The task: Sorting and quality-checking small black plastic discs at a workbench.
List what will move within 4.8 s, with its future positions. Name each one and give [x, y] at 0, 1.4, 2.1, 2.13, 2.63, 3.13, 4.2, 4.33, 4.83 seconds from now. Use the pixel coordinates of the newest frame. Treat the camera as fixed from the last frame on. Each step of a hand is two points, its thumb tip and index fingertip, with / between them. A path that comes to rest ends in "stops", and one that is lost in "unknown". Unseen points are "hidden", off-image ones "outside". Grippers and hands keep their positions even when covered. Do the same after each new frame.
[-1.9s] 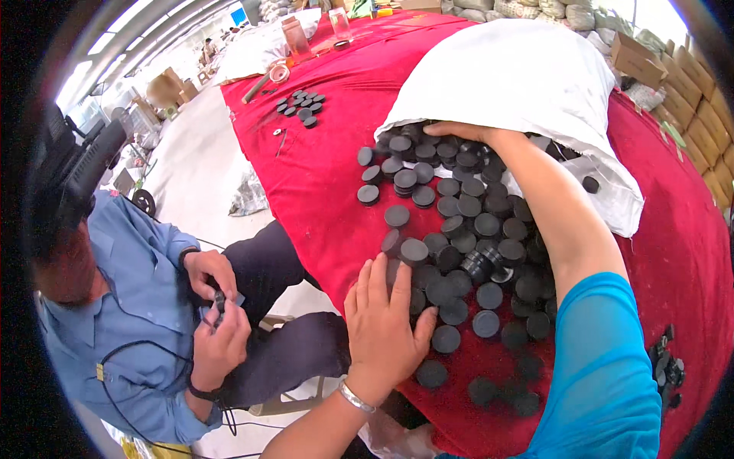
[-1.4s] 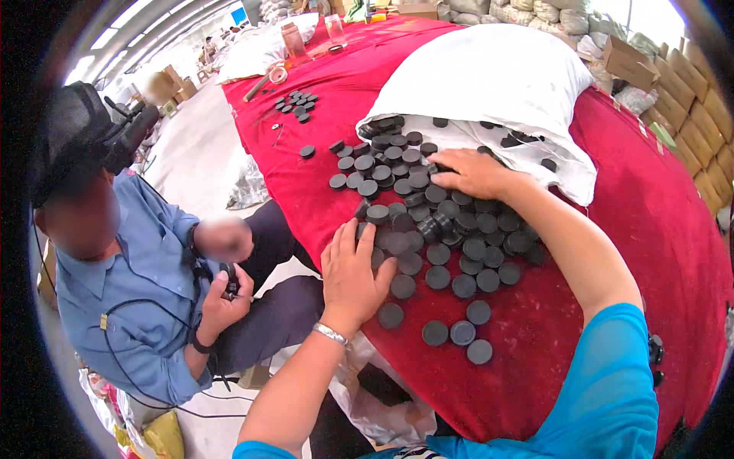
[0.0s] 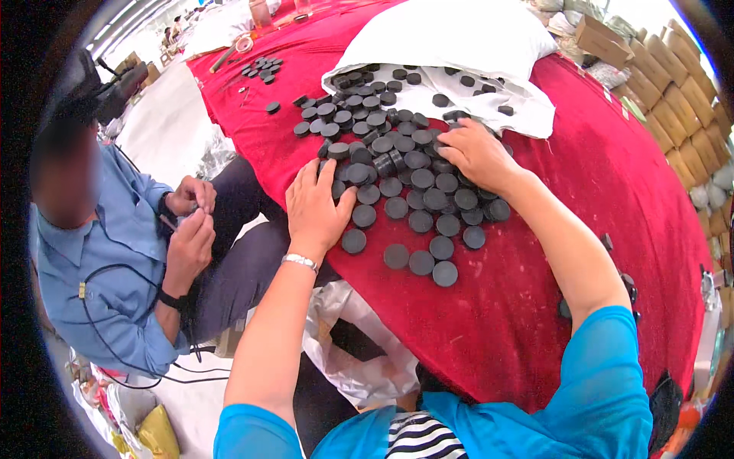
heap of black plastic discs: [401, 155] [422, 164] stops
black plastic disc: hidden [438, 272] [463, 270] [463, 273] [424, 300] [406, 319] [457, 268] [450, 275] [440, 291]
black plastic disc: hidden hidden hidden hidden hidden hidden [416, 273] [424, 279] [428, 290]
left hand: [348, 191]/[328, 161] [415, 257]/[394, 224] [423, 315]/[410, 278] [431, 316]/[416, 275] [419, 311]/[413, 284] [409, 325]/[407, 295] [417, 286]/[414, 265] [422, 290]/[416, 261] [434, 306]/[430, 273]
right hand: [444, 153]/[443, 144] [440, 287]/[443, 269] [475, 269]/[458, 254] [476, 271]/[458, 258] [449, 307]/[438, 299] [431, 334]/[424, 330] [463, 284]/[453, 250] [455, 294]/[445, 256] [447, 312]/[441, 274]

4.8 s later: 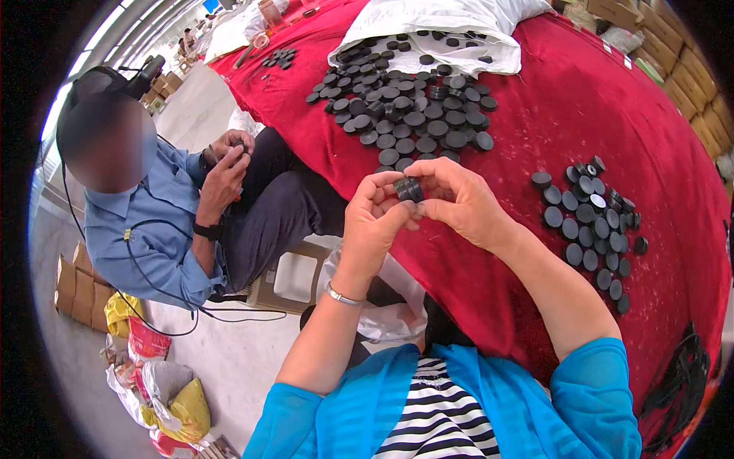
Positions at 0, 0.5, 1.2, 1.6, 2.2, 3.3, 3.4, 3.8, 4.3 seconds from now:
black plastic disc: [413, 189] [398, 198] [377, 248] [365, 260] [386, 251] [362, 282] [361, 288] [363, 306] [355, 298]
black plastic disc: [403, 189] [389, 201] [359, 245] [347, 265] [355, 276] hidden hidden hidden hidden
left hand: [409, 203]/[404, 176] [375, 190]/[390, 192] [374, 250]/[380, 235] [361, 269]/[361, 251] [369, 277]/[361, 250] [363, 299]/[350, 285] [360, 302]/[348, 288] [368, 325]/[352, 305] [353, 313]/[344, 291]
right hand: [420, 207]/[412, 174] [417, 207]/[402, 186] [428, 206]/[417, 190] [399, 234]/[389, 224] [390, 252]/[378, 236] [380, 286]/[354, 268] [380, 293]/[353, 274] [373, 299]/[352, 289] [367, 295]/[344, 291]

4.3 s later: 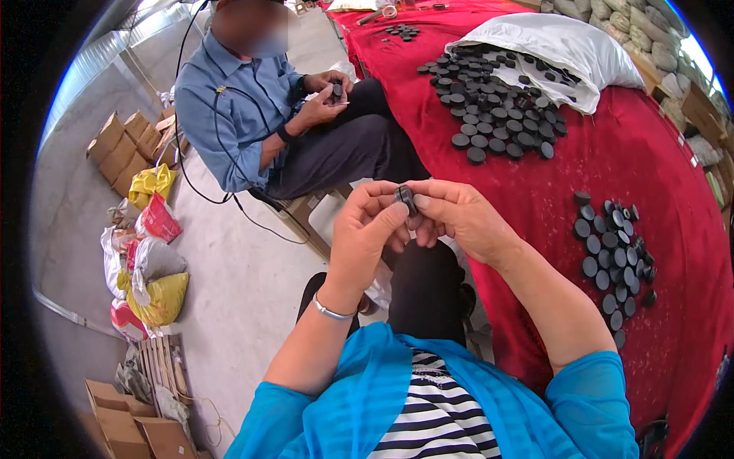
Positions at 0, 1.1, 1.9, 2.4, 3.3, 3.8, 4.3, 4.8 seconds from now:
black plastic disc: [406, 200] [383, 189] [376, 185] [376, 187] [377, 189] [372, 186] [405, 201] [408, 208]
left hand: [400, 207]/[399, 192] [373, 194]/[374, 187] [356, 186]/[370, 185] [359, 189]/[370, 187] [359, 193]/[364, 189] [350, 190]/[367, 189] [380, 198]/[395, 205] [391, 210]/[403, 200]
right hand: [419, 198]/[398, 193] [422, 218]/[396, 190] [415, 228]/[404, 193] [414, 230]/[403, 195] [410, 233]/[405, 197] [407, 231]/[404, 193] [419, 207]/[407, 184] [416, 200]/[400, 189]

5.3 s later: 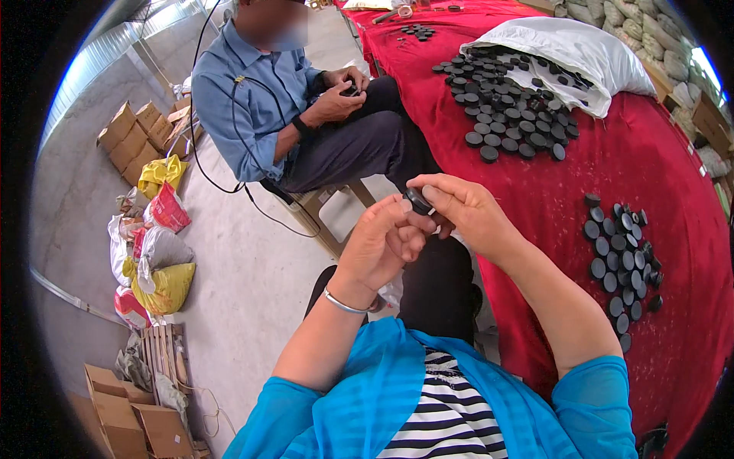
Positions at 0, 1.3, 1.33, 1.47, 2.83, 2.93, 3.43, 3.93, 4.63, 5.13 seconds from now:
black plastic disc: [419, 201] [355, 168] [355, 187] [384, 231] hidden hidden hidden hidden hidden hidden
thin white plastic bag: [390, 293] [390, 293] [390, 293] [396, 242] [411, 241] [408, 232] [424, 237] stops
few black plastic discs: hidden hidden hidden hidden [478, 140] [478, 140] [487, 145] [500, 153] [499, 143] [462, 155]
left hand: [401, 199]/[416, 201] [364, 186]/[367, 179] [373, 191]/[376, 183] [385, 205]/[388, 194] [351, 235]/[357, 235] [377, 204]/[384, 203] [489, 172]/[487, 137] [486, 173]/[494, 149] [492, 161]/[499, 145] [458, 149]/[464, 146]
right hand: [425, 194]/[409, 190] [425, 230]/[433, 219] [425, 229]/[432, 220] [435, 219]/[444, 218] [455, 206]/[455, 205] [453, 206]/[454, 207] [448, 201]/[446, 203] [446, 201]/[443, 203] [446, 199]/[444, 201] [450, 196]/[446, 202]

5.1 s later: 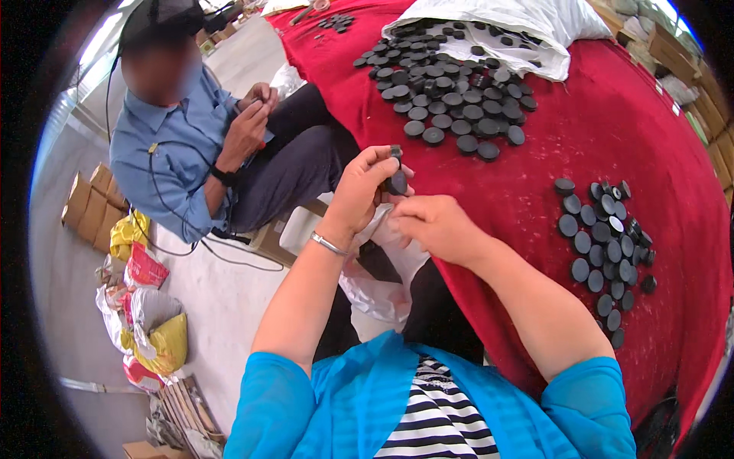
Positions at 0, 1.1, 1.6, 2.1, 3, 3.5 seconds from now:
handful of black plastic discs: hidden hidden [428, 141] [430, 141] [421, 152] [414, 148]
left hand: [393, 161]/[400, 153] [434, 106]/[407, 75] [419, 137]/[421, 118] [439, 135]/[433, 130] [395, 119]/[408, 125] [412, 91]/[440, 124]

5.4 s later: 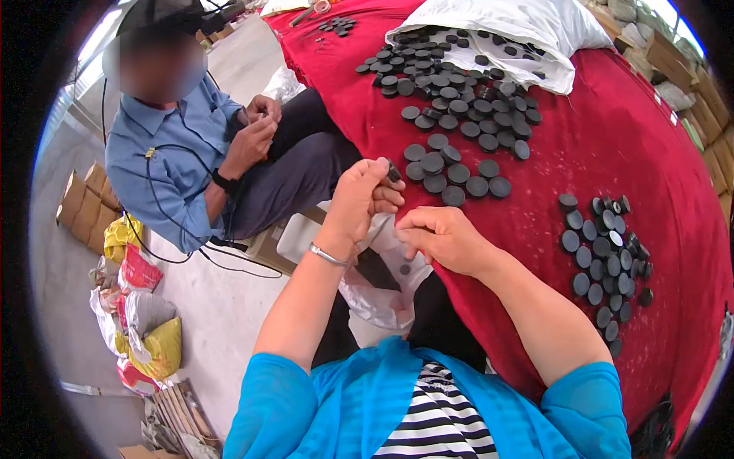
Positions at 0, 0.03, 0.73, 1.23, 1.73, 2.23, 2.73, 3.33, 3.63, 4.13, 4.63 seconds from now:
handful of black plastic discs: [430, 164] [430, 164] [420, 187] hidden hidden hidden hidden hidden hidden hidden hidden
handful of black plastic discs: [477, 182] [477, 182] [477, 182] [477, 182] [487, 188] [441, 186] [401, 205] hidden hidden hidden hidden
left hand: [380, 157]/[394, 171] [385, 158]/[395, 171] [432, 195]/[433, 179] [366, 198]/[365, 188] [492, 207]/[504, 176] [441, 199]/[450, 174] [402, 216]/[406, 193] [384, 174]/[389, 169] [411, 131]/[402, 128] [419, 139]/[407, 125] [422, 140]/[409, 122]
right hand: [405, 234]/[400, 237] [405, 233]/[400, 236] [401, 240]/[398, 242] [406, 233]/[401, 236] [399, 261]/[391, 256] [400, 255]/[393, 251] [402, 254]/[395, 250] [405, 244]/[399, 242] [405, 246]/[397, 244] [445, 152]/[445, 141] [503, 103]/[512, 94]

